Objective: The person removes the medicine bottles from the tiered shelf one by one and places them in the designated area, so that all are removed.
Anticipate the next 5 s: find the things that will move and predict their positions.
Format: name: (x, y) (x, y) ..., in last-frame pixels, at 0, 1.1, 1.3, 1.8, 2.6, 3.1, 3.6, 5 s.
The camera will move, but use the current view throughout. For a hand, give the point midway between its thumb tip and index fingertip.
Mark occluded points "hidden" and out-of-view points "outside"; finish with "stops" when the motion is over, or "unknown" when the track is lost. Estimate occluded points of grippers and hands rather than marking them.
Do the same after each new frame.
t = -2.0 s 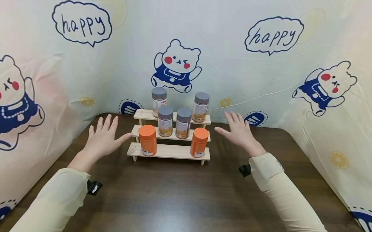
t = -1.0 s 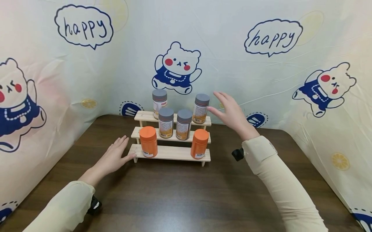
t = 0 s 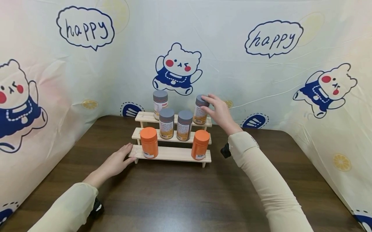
gray-capped medicine bottle: (201, 110) (203, 108) (207, 107) (222, 108) (226, 131) (226, 136) stops
right hand: (196, 102) (199, 100) (204, 98) (220, 100) (223, 125) (223, 130) (222, 130) (211, 97)

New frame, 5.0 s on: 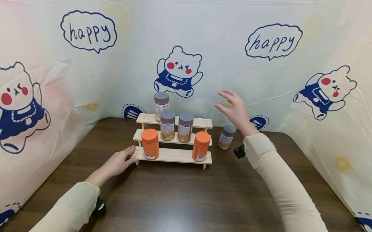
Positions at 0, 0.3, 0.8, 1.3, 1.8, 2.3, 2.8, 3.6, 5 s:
gray-capped medicine bottle: (162, 106) (162, 106) (162, 106) (162, 106) (162, 106) (160, 107) (160, 107) (168, 100) (210, 97)
right hand: (212, 99) (196, 94) (173, 90) (159, 94) (153, 98) (152, 99) (152, 99) (160, 92) (207, 87)

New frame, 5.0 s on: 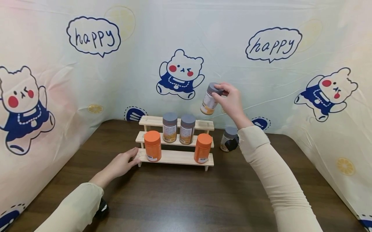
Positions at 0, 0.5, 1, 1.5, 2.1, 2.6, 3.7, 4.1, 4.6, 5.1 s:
gray-capped medicine bottle: (211, 99) (224, 103) (234, 108) (246, 117) (249, 129) (245, 138) (241, 141) stops
right hand: (208, 89) (222, 93) (234, 99) (246, 108) (248, 121) (244, 131) (239, 136) (239, 136) (241, 132) (243, 117)

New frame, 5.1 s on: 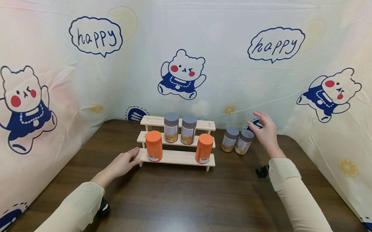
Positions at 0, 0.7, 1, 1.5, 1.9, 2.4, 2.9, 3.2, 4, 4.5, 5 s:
gray-capped medicine bottle: (188, 130) (188, 130) (188, 130) (188, 130) (188, 130) (188, 130) (188, 130) (188, 130) (191, 128) (198, 120) (212, 116)
right hand: (245, 118) (223, 110) (212, 112) (194, 120) (185, 123) (183, 124) (182, 124) (183, 123) (186, 121) (195, 113) (210, 108)

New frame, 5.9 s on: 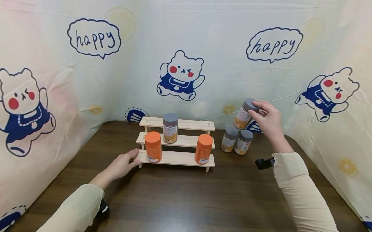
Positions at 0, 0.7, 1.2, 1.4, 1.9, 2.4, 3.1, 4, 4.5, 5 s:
gray-capped medicine bottle: (245, 114) (265, 122) (264, 132) (261, 137) (257, 143) stops
right hand: (246, 106) (266, 113) (264, 124) (260, 130) (256, 137) (255, 139) (255, 138) (239, 115) (212, 109) (187, 110)

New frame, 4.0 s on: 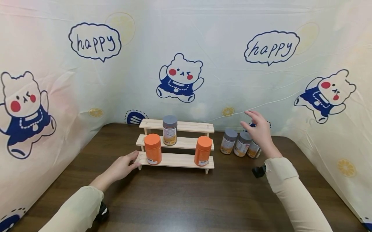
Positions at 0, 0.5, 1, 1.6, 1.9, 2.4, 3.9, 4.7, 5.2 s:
gray-capped medicine bottle: (170, 130) (170, 130) (170, 130) (170, 130) (170, 130) (170, 131) (171, 131) (183, 124) (199, 118)
right hand: (238, 117) (210, 111) (186, 112) (169, 118) (165, 121) (162, 124) (163, 125) (177, 117) (196, 111)

